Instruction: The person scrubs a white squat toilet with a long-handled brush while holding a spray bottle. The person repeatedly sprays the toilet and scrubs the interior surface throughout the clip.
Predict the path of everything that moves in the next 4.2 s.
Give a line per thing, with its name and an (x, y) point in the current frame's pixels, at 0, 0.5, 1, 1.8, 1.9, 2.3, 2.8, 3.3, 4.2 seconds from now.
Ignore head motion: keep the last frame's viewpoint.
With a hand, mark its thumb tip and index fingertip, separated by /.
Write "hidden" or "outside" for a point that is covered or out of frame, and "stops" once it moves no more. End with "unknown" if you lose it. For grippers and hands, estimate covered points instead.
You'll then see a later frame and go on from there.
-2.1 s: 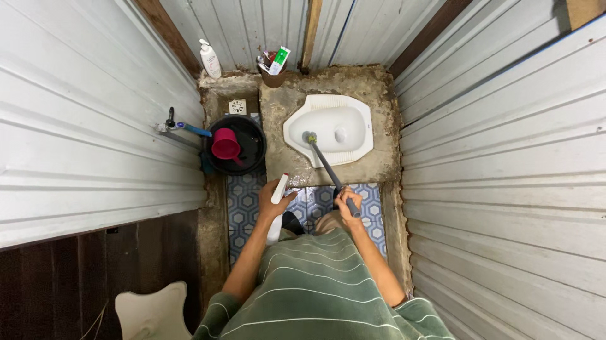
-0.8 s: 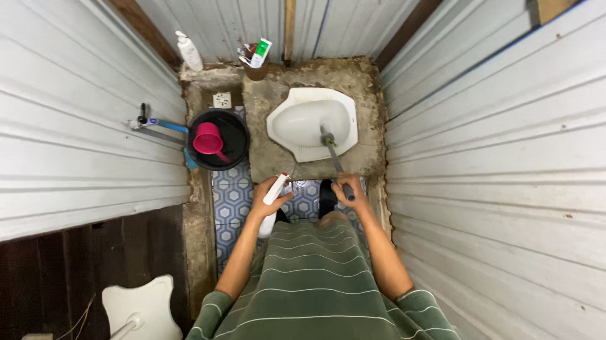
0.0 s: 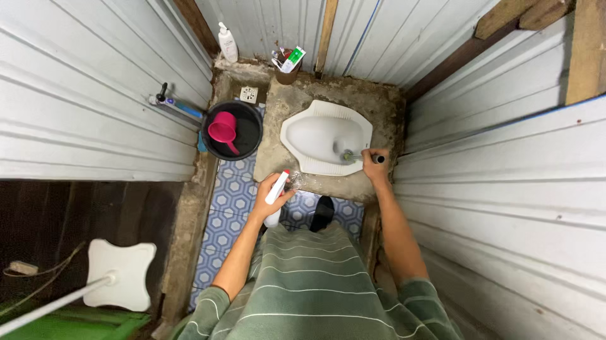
long grey-handled toilet brush: (362, 157) (366, 140) (364, 136) (357, 132) (362, 129) (377, 154) (367, 184) (309, 181) (278, 174)
white spray bottle with red nozzle: (276, 195) (300, 191) (302, 193) (303, 191) (304, 192) (303, 190) (285, 189) (250, 191) (215, 192)
left hand: (295, 192)/(289, 182) (319, 187)/(313, 177) (320, 187)/(313, 179) (323, 185)/(315, 176) (323, 186)/(316, 177) (322, 185)/(316, 176) (305, 187)/(300, 177) (270, 195)/(269, 183) (234, 195)/(235, 183)
right hand: (358, 142)/(362, 154) (362, 112)/(364, 125) (353, 122)/(362, 132) (342, 129)/(351, 134) (347, 126)/(357, 134) (376, 142)/(375, 152) (393, 183)/(394, 190) (324, 203)/(322, 207) (286, 188)/(291, 197)

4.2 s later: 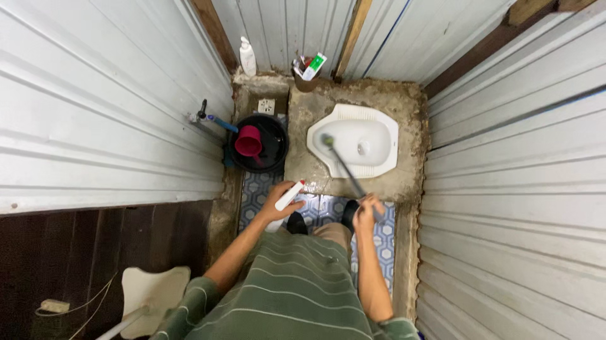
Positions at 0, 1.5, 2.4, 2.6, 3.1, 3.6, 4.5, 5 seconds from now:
long grey-handled toilet brush: (351, 177) (349, 181) (374, 180) (385, 166) (399, 153) (388, 152) (339, 160) (340, 173)
white spray bottle with red nozzle: (285, 202) (290, 205) (298, 198) (310, 195) (347, 180) (330, 183) (257, 188) (259, 184)
left hand: (304, 203)/(302, 191) (309, 206)/(306, 194) (316, 199)/(313, 187) (328, 196)/(326, 183) (365, 179)/(361, 168) (349, 181)/(344, 169) (275, 194)/(276, 180) (277, 189)/(279, 178)
right hand: (361, 189)/(369, 198) (345, 192)/(352, 203) (370, 190)/(379, 202) (383, 172)/(391, 184) (398, 165)/(413, 173) (390, 161)/(404, 173) (364, 175)/(360, 184) (368, 197)/(364, 203)

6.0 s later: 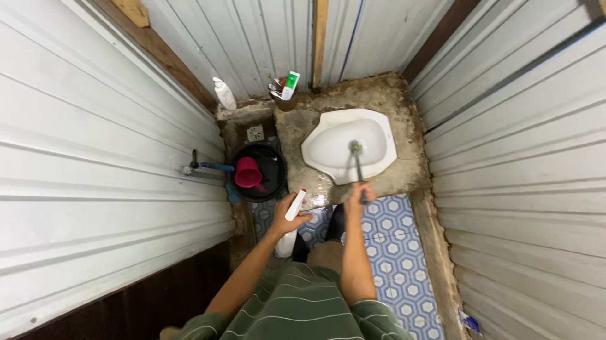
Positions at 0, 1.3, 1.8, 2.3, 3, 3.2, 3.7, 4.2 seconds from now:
long grey-handled toilet brush: (359, 171) (347, 184) (347, 178) (352, 182) (348, 175) (353, 161) (394, 132) (406, 118)
white spray bottle with red nozzle: (292, 218) (293, 225) (290, 223) (292, 222) (298, 213) (305, 204) (328, 187) (334, 171)
left hand: (310, 216)/(302, 203) (314, 221)/(306, 212) (309, 221)/(303, 210) (311, 221)/(305, 210) (317, 211)/(311, 200) (326, 202)/(319, 191) (347, 182)/(340, 172) (352, 167)/(345, 157)
right hand: (350, 174)/(355, 186) (344, 205)/(348, 210) (347, 190)/(344, 189) (348, 191)/(348, 190) (346, 191)/(350, 198) (350, 175)/(354, 184) (390, 138)/(393, 142) (404, 125)/(402, 131)

